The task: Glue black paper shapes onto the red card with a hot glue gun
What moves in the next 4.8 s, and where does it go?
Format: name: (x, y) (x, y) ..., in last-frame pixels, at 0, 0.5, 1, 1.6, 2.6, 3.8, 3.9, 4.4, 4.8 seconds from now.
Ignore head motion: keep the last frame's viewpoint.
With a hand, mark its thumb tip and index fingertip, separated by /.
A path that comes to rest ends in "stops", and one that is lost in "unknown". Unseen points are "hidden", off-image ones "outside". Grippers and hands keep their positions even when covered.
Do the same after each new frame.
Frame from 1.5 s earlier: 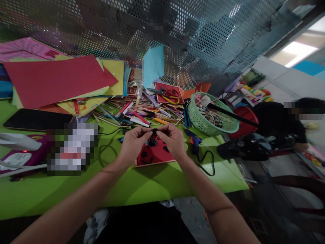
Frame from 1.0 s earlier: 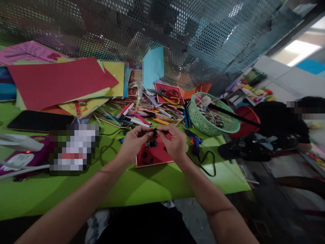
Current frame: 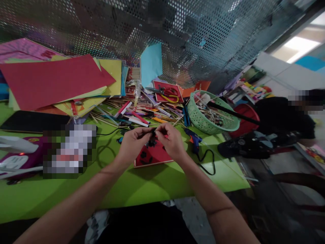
right hand: (157, 132)/(157, 133) (157, 131)/(159, 131) (160, 126)/(159, 127) (156, 132)/(158, 133) (154, 130)/(158, 131) (157, 132)/(161, 140) stops

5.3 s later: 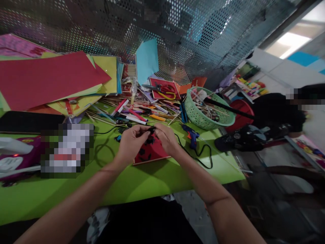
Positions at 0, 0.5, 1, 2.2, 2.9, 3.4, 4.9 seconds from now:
small black paper shape: (152, 129) (153, 132) (150, 130) (150, 128) (147, 126) (143, 122) (148, 125)
blue hot glue gun: (192, 134) (192, 134) (192, 134) (192, 134) (192, 134) (192, 134) (199, 133)
left hand: (152, 132)/(152, 129) (148, 135)/(152, 130) (148, 133)/(151, 129) (148, 131)/(150, 127) (148, 128)/(148, 126) (144, 125)/(143, 122) (151, 131)/(149, 121)
right hand: (155, 129)/(158, 136) (152, 132)/(156, 138) (153, 131)/(157, 139) (154, 129)/(153, 132) (160, 127)/(154, 125) (138, 154)/(140, 156) (201, 141)/(208, 137)

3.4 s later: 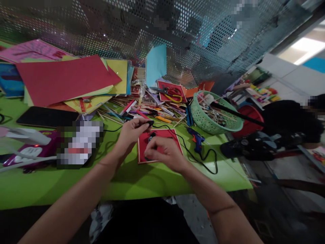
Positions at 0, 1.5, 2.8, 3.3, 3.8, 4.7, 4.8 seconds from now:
blue hot glue gun: (197, 138) (205, 136) (190, 123) (182, 129) (181, 132) stops
left hand: (152, 125)/(151, 122) (157, 131)/(156, 122) stops
right hand: (145, 152)/(147, 154) (207, 145)/(214, 141) (190, 131)/(184, 130) (178, 138)/(175, 135) (175, 139)/(173, 140) stops

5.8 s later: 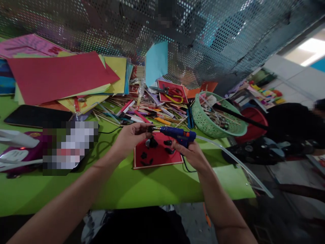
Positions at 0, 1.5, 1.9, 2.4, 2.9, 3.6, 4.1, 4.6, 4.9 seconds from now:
small black paper shape: (150, 129) (151, 128) (151, 128) (152, 129) (151, 127) (157, 131) (163, 137) (166, 141) (167, 141)
blue hot glue gun: (179, 135) (180, 134) (180, 134) (176, 136) (184, 133) (212, 141) (208, 149) stops
left hand: (155, 135)/(153, 126) (155, 135)/(153, 126) (154, 134)/(152, 126) (155, 135)/(153, 127) (154, 134)/(152, 125) (159, 139)/(157, 129) (163, 144)/(163, 134) (166, 148)/(166, 137) (167, 149)/(168, 139)
right hand: (173, 143)/(173, 145) (173, 143)/(174, 143) (174, 142)/(175, 143) (170, 145)/(170, 143) (177, 141)/(176, 142) (211, 140)/(206, 149) (176, 149)/(176, 142) (165, 145)/(168, 139) (166, 145)/(169, 140)

